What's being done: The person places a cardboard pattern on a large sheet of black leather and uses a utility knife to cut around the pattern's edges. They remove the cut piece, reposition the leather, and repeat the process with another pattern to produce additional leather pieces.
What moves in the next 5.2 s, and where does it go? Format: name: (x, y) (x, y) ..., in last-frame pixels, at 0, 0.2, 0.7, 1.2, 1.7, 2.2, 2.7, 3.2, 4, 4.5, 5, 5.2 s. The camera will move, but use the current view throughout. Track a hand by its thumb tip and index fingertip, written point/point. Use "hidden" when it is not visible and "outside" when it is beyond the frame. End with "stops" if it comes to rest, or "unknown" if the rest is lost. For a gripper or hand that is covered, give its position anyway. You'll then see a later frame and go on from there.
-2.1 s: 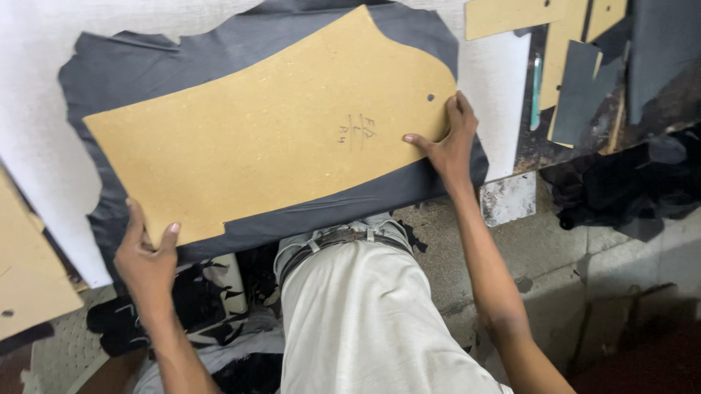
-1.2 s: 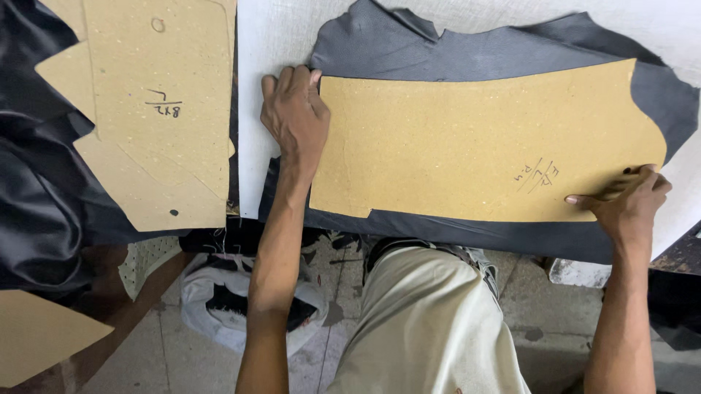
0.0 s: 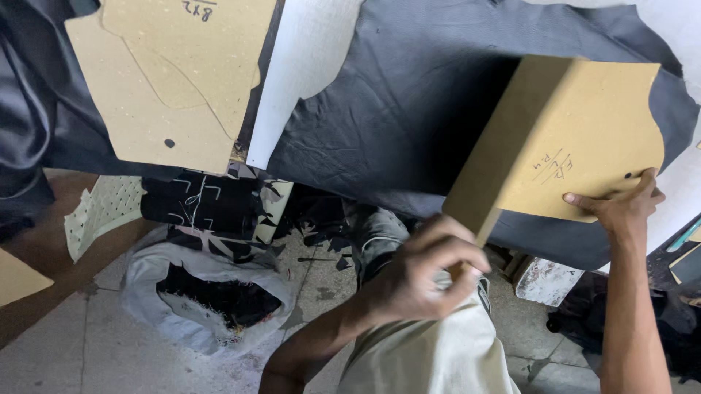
tan cardboard sleeve pattern: (542, 142) (535, 135) (497, 117) (599, 196) (497, 111) (499, 121) (495, 121) (494, 127) (487, 126) (488, 126) (491, 126) (509, 132)
left hand: (472, 265)/(474, 268) (465, 236)/(470, 229) (344, 161)/(342, 152) (576, 354)/(575, 359) (256, 182)/(250, 170) (427, 132)/(412, 92) (407, 135)/(396, 94) (414, 110)/(391, 70) (360, 183)/(351, 148) (350, 184)/(338, 153) (345, 183)/(339, 158) (394, 225)/(390, 209)
right hand: (567, 198)/(649, 173) (570, 199)/(651, 170) (575, 195)/(660, 168) (578, 187)/(660, 158) (567, 194)/(649, 170) (553, 194)/(639, 174) (539, 193)/(617, 176) (569, 187)/(629, 185) (559, 197)/(618, 174) (551, 201)/(621, 176) (560, 203)/(635, 175) (564, 206)/(639, 176)

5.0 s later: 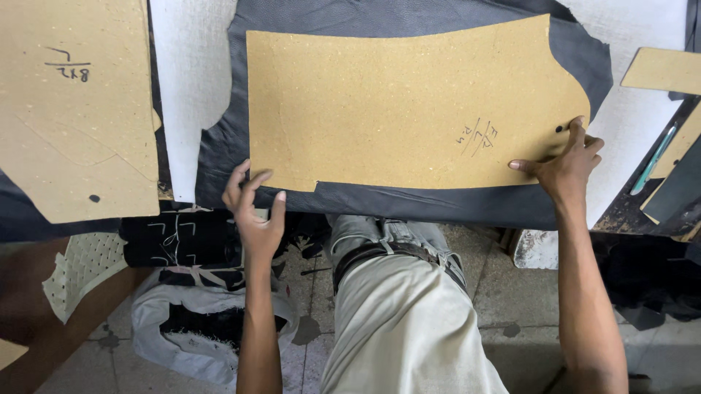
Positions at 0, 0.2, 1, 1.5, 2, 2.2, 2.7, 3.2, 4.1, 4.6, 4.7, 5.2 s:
tan cardboard sleeve pattern: (414, 109) (425, 112) (421, 104) (408, 105) (393, 114) (375, 137) (415, 109) stops
teal utility knife: (653, 161) (653, 161) (653, 161) (653, 161) (653, 161) (653, 161) (653, 161) (649, 144) (269, 98) (259, 84) (271, 81) (237, 98)
left hand: (280, 196)/(267, 174) (309, 230)/(300, 216) (295, 151)/(284, 137) (325, 109)/(270, 75) (309, 108)/(247, 82) (301, 109)/(241, 83) (306, 103)/(250, 75) (314, 97)/(256, 68) (351, 101)/(308, 67) (372, 100)/(347, 89) (368, 103)/(342, 82) (365, 110)/(330, 79)
right hand: (511, 167)/(578, 123) (515, 169)/(581, 124) (515, 164)/(581, 117) (502, 155)/(562, 131) (528, 227)/(547, 222) (462, 288)/(500, 286) (609, 178)/(622, 167) (640, 152)/(645, 148) (261, 136)/(223, 135) (291, 141)/(266, 152) (302, 139)/(281, 148) (261, 90)/(254, 60)

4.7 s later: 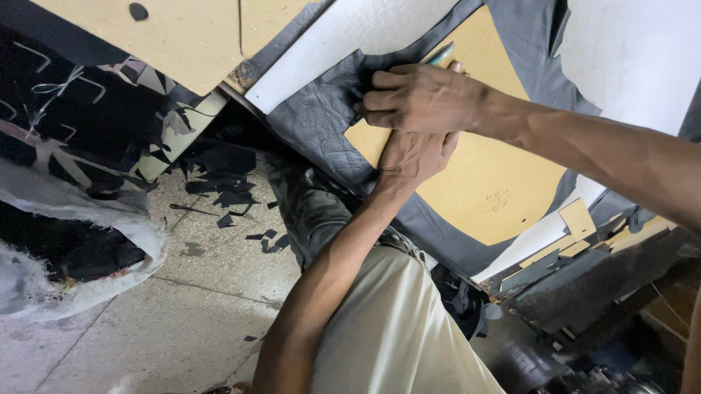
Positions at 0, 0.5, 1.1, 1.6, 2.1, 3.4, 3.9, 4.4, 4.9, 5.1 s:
teal utility knife: (436, 58) (441, 72) (541, 3) (479, 31) (508, 98) (458, 283) (444, 277) (445, 295) (490, 250) (507, 226)
left hand: (460, 131)/(449, 95) (454, 134)/(451, 88) (454, 133)/(453, 90) (449, 135)/(446, 91) (431, 131)/(424, 83) (441, 285)/(467, 277) (434, 276)/(465, 277) (462, 266)/(473, 267) (457, 229)/(509, 180) (457, 232)/(504, 181)
right hand: (397, 122)/(370, 114) (466, 77)/(469, 38) (552, 31)/(547, 9) (484, 41)/(489, 19) (500, 127)/(516, 88) (458, 284)/(446, 288) (442, 281)/(436, 277) (440, 302)/(435, 287) (485, 264)/(478, 245) (500, 243)/(491, 224)

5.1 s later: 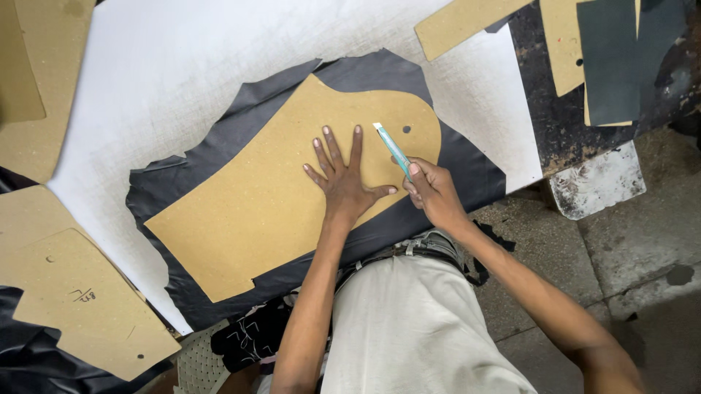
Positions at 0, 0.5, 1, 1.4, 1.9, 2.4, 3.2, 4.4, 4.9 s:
teal utility knife: (394, 152) (352, 99) (336, 88) (348, 97) (382, 97) (446, 129) (436, 199) (270, 269) (353, 242)
left hand: (398, 196)/(356, 129) (409, 197)/(371, 142) (414, 194)/(376, 148) (412, 192)/(372, 143) (412, 195)/(369, 138) (407, 196)/(363, 136) (391, 192)/(356, 133) (268, 264)/(204, 252) (264, 274)/(199, 249)
right hand: (412, 167)/(394, 163) (361, 115)/(356, 86) (344, 95)/(337, 83) (369, 120)/(354, 94) (403, 113)/(382, 92) (452, 138)/(448, 127) (436, 209)/(439, 197) (301, 272)/(264, 265) (332, 264)/(300, 251)

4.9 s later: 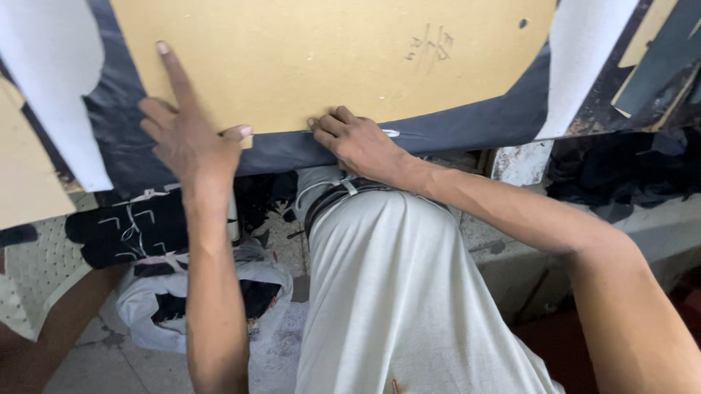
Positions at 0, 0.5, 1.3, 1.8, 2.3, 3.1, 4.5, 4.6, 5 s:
tan cardboard sleeve pattern: (329, 49) (329, 49) (349, 60) (352, 67) (349, 77) (355, 84) (332, 99) stops
teal utility knife: (383, 134) (550, 95) (514, 115) (519, 108) (518, 109) (518, 109) (206, 142) (213, 143) (277, 131)
left hand: (245, 136)/(161, 51) (214, 149)/(131, 75) (221, 149)/(184, 125) (234, 145)/(210, 120) (236, 145)/(212, 123) (234, 142)/(211, 122) (181, 105)/(184, 123) stops
right hand: (342, 153)/(310, 122) (514, 121)/(493, 94) (518, 61)/(508, 53) (514, 49)/(503, 39) (503, 53)/(493, 44) (496, 56)/(490, 48) (242, 163)/(201, 133) (251, 163)/(210, 133) (312, 161)/(273, 130)

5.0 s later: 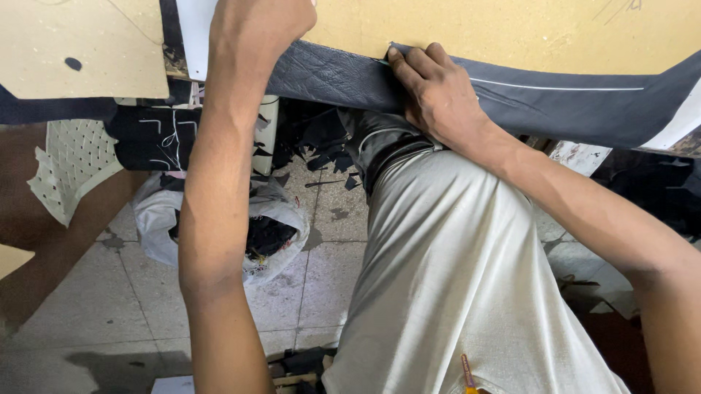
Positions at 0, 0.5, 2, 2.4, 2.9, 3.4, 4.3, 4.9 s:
tan cardboard sleeve pattern: (504, 24) (504, 24) outside outside stops
teal utility knife: (392, 50) (440, 67) (645, 89) (636, 95) outside (694, 50) outside outside
black leather sheet: (504, 104) (504, 104) (504, 104) (504, 104) (504, 104) (504, 104) (504, 104) (444, 94)
left hand: outside/(289, 13) outside outside (408, 90)/(408, 31) (350, 51)/outside outside unknown
right hand: (415, 98)/(392, 48) (455, 83)/(449, 57) (640, 73)/(620, 86) (629, 58)/(641, 74) outside (690, 5)/outside outside outside

